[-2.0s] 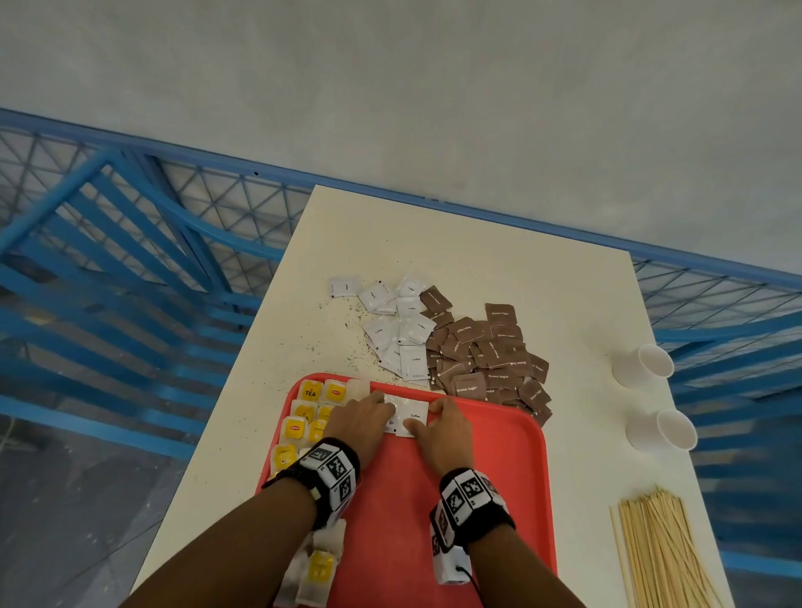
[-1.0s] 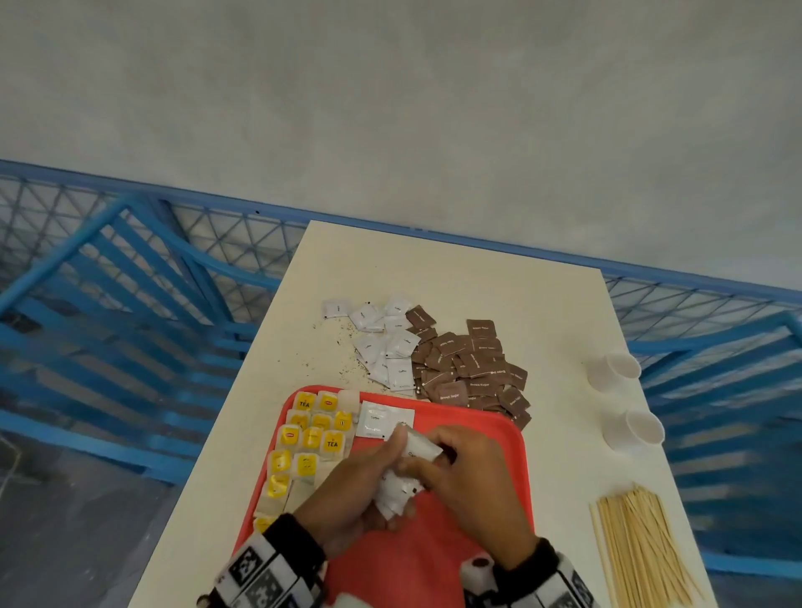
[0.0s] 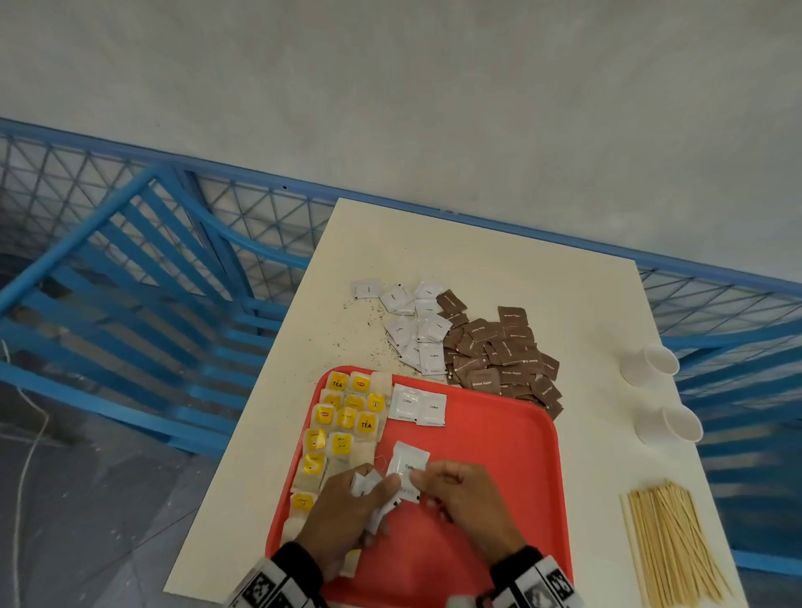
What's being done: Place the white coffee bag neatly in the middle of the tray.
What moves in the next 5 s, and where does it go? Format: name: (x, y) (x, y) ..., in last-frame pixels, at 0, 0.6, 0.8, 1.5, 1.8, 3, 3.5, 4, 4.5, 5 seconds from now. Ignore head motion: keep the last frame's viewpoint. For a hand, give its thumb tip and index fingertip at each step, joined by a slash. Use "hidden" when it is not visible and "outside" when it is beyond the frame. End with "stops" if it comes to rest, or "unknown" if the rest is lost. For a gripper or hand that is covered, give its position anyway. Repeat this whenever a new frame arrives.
white coffee bag: (407, 466) (399, 440) stops
white coffee bag: hidden hidden hidden (430, 474) (472, 449) (427, 446) stops
white coffee bag: hidden hidden hidden hidden hidden hidden hidden hidden (403, 466) (425, 501)
bunch of white coffee bags: (371, 491) (328, 499) (328, 494) (416, 496) (432, 478) (367, 496) (357, 495) (362, 486) hidden hidden
left hand: (404, 478)/(386, 496) (355, 492)/(345, 512) (358, 484)/(344, 493) (414, 411)/(466, 452) (470, 472)/(451, 492) (392, 493)/(374, 506) (381, 488)/(364, 505) (389, 486)/(382, 495) (419, 486)/(416, 461) (423, 490)/(410, 496)
right hand: (410, 475)/(416, 491) (402, 440)/(416, 451) (400, 440)/(418, 447) (407, 494)/(420, 468) (459, 450)/(459, 478) (433, 444)/(436, 454) (433, 448)/(452, 450) (425, 443)/(443, 445) (414, 467)/(423, 470) (428, 499)/(434, 502)

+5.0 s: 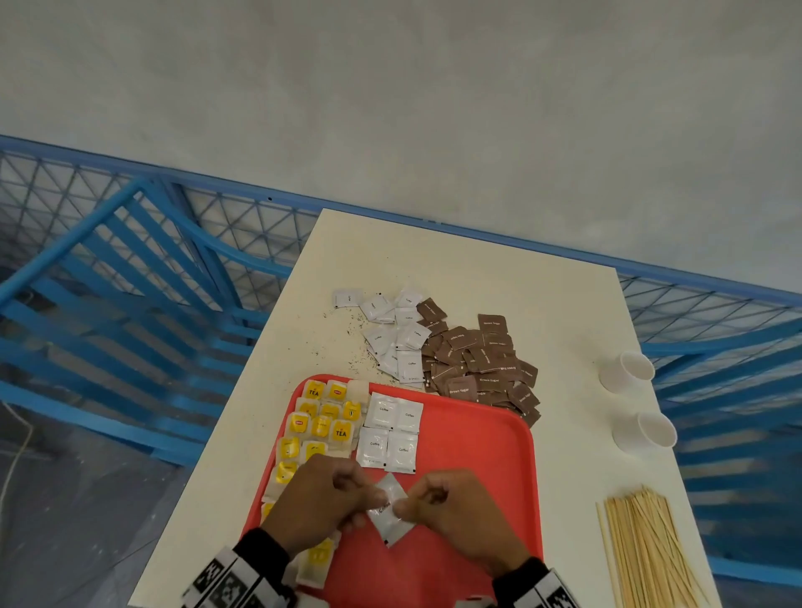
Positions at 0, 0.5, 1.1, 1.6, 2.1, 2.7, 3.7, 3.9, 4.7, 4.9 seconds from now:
white coffee bag: (391, 509) (368, 498) (366, 488) stops
white coffee bag: hidden hidden hidden hidden hidden hidden hidden hidden (405, 447) (403, 488)
bunch of white coffee bags: hidden hidden hidden hidden hidden (419, 326) (428, 336) (428, 332) (373, 450) (368, 499)
left hand: (388, 498)/(376, 504) (341, 490)/(308, 516) (358, 499)/(363, 481) (381, 476)/(375, 483) (373, 338)/(361, 350) (392, 344)/(374, 337) (375, 303)/(381, 313) (383, 288)/(401, 313) (408, 452)/(409, 444) (405, 515)/(403, 494)
right hand: (393, 507)/(400, 510) (372, 503)/(378, 510) (374, 485)/(388, 499) (412, 441)/(420, 458) (421, 342)/(421, 347) (418, 329)/(436, 329) (427, 331)/(428, 325) (430, 330)/(430, 331) (404, 436)/(409, 447) (404, 476)/(411, 486)

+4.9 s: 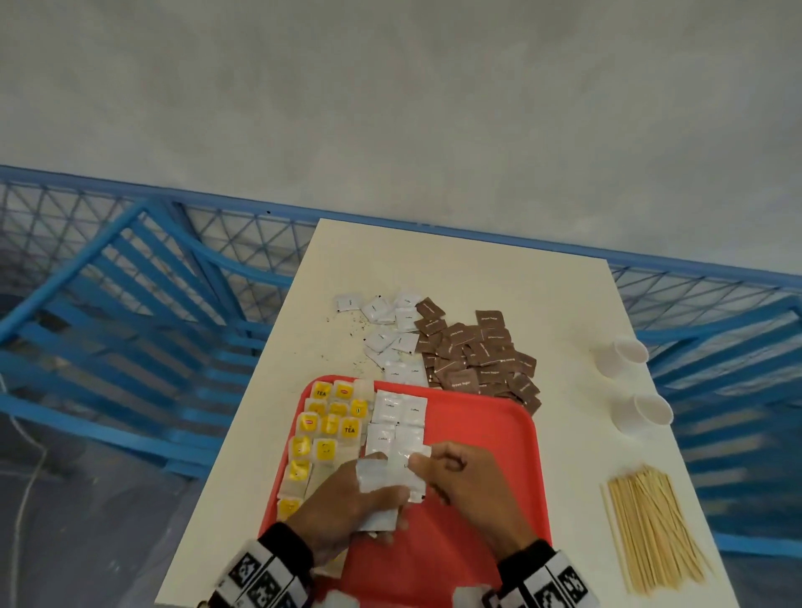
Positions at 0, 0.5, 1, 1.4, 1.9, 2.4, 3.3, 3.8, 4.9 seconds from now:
white coffee bag: (411, 473) (408, 489) stops
white coffee bag: hidden hidden hidden hidden (382, 468) (397, 484) (372, 528) stops
bunch of white coffee bags: (378, 485) (361, 495) (355, 486) (350, 477) (372, 484) (354, 466) (269, 491) (282, 488) (354, 475)
left hand: (415, 497)/(411, 479) (371, 503)/(372, 492) (370, 493)/(378, 465) (383, 458)/(383, 459) (384, 419)/(424, 456) (394, 467)/(385, 485) (300, 495)/(298, 512) (313, 486)/(314, 508) (395, 475)/(396, 483)
right hand: (412, 461)/(419, 472) (412, 499)/(425, 494) (408, 487)/(426, 485) (414, 463)/(422, 472) (386, 458)/(392, 462) (382, 445)/(383, 450) (381, 525)/(395, 534) (368, 525)/(390, 536) (408, 466)/(408, 476)

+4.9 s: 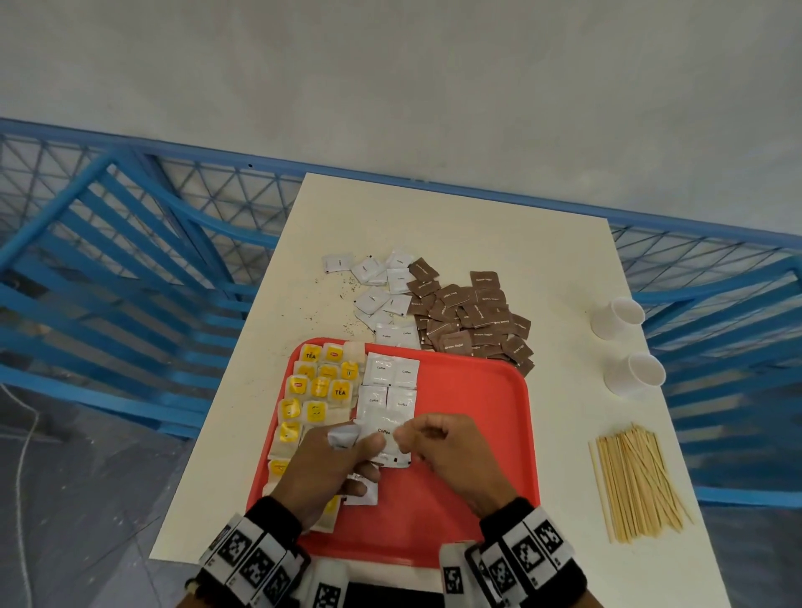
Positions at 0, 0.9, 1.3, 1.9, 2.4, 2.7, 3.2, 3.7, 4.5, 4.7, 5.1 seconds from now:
white coffee bag: (388, 441) (396, 488) stops
white coffee bag: hidden hidden hidden (359, 437) (368, 450) (364, 454) (355, 522) (353, 519) (354, 499) hidden hidden
left hand: (386, 436)/(386, 444) (353, 497)/(373, 478) (356, 495)/(373, 476) (382, 450)/(387, 465) (350, 446)/(356, 462) (343, 479)/(340, 504) (315, 491)/(301, 514) (347, 506)/(346, 512) (364, 319)/(351, 325) (382, 320)/(374, 316) (388, 336)/(379, 326)
right hand: (399, 428)/(399, 437) (399, 486)/(415, 495) (400, 487)/(419, 486) (373, 430)/(377, 438) (364, 411)/(372, 432) (375, 447)/(373, 449) (367, 503)/(365, 507) (373, 524)/(380, 526) (417, 334)/(408, 321) (410, 351)/(408, 323) (410, 348)/(406, 322)

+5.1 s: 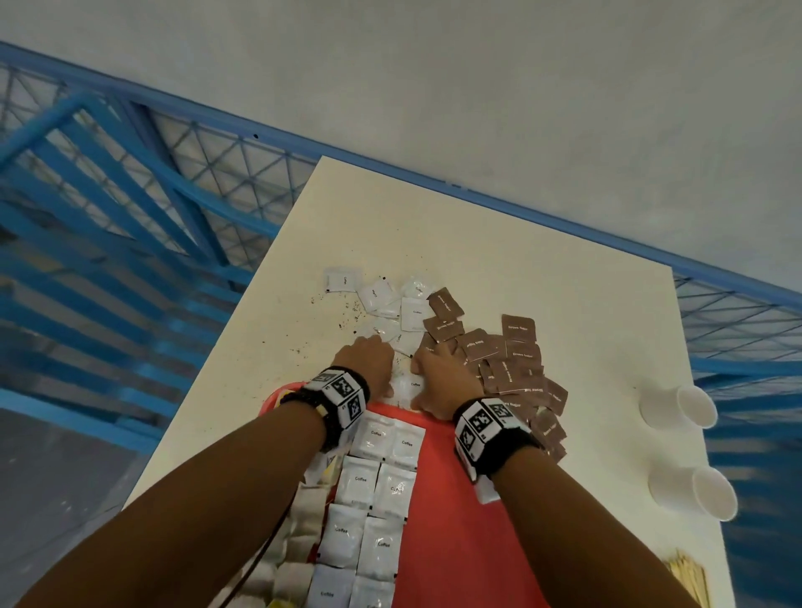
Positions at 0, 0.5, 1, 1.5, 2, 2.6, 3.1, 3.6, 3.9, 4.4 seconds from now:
white coffee bag: hidden hidden hidden hidden hidden hidden (391, 372) (398, 377) (413, 471) outside
bunch of white coffee bags: hidden hidden hidden hidden (338, 324) (310, 349) (316, 348) (300, 394) (353, 452) (369, 604)
left hand: (391, 388)/(382, 372) (390, 341)/(363, 310) (379, 348)/(360, 322) (382, 344)/(360, 344) (344, 315)/(352, 308) (337, 300)/(336, 326) (333, 336)/(335, 341) (340, 375)/(334, 373) (410, 455)/(383, 476) (431, 599)/outside
right hand: (416, 407)/(415, 371) (416, 399)/(425, 387) (406, 318)/(412, 315) (431, 325)/(447, 309) (380, 390)/(382, 380) (371, 367)/(382, 360) (380, 371)/(405, 344) (411, 361)/(423, 377) (425, 441)/(434, 461) (445, 544)/(437, 557)

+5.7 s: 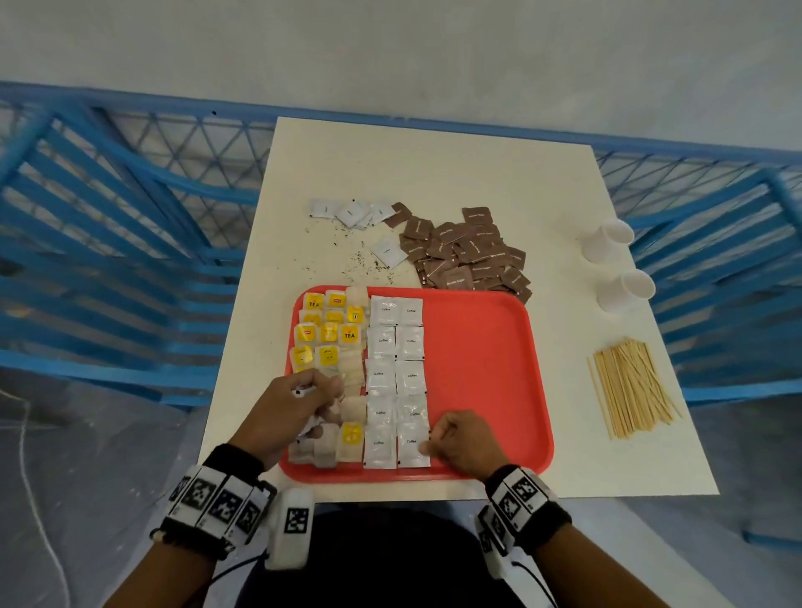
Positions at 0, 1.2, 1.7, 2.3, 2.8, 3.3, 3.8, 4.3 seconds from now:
white coffee bag: hidden (421, 358) (407, 343) (388, 309) stops
white coffee bag: hidden hidden hidden hidden hidden (428, 362) (425, 329) (408, 310)
bunch of white coffee bags: (307, 404) (383, 365) (378, 368) (320, 394) (343, 370) (385, 371) (354, 377) (315, 395)
left hand: (343, 379)/(335, 400) (414, 346)/(404, 360) (399, 343)/(390, 348) (335, 371)/(335, 382) (358, 347)/(359, 351) (418, 338)/(412, 358) (377, 340)/(382, 364) (340, 359)/(349, 381)
right hand: (420, 449)/(435, 446) (420, 323)/(424, 341) (424, 318)/(431, 338) (399, 309)/(403, 318) (359, 348)/(370, 361) (429, 338)/(427, 344) (432, 325)/(434, 337) (417, 307)/(424, 314)

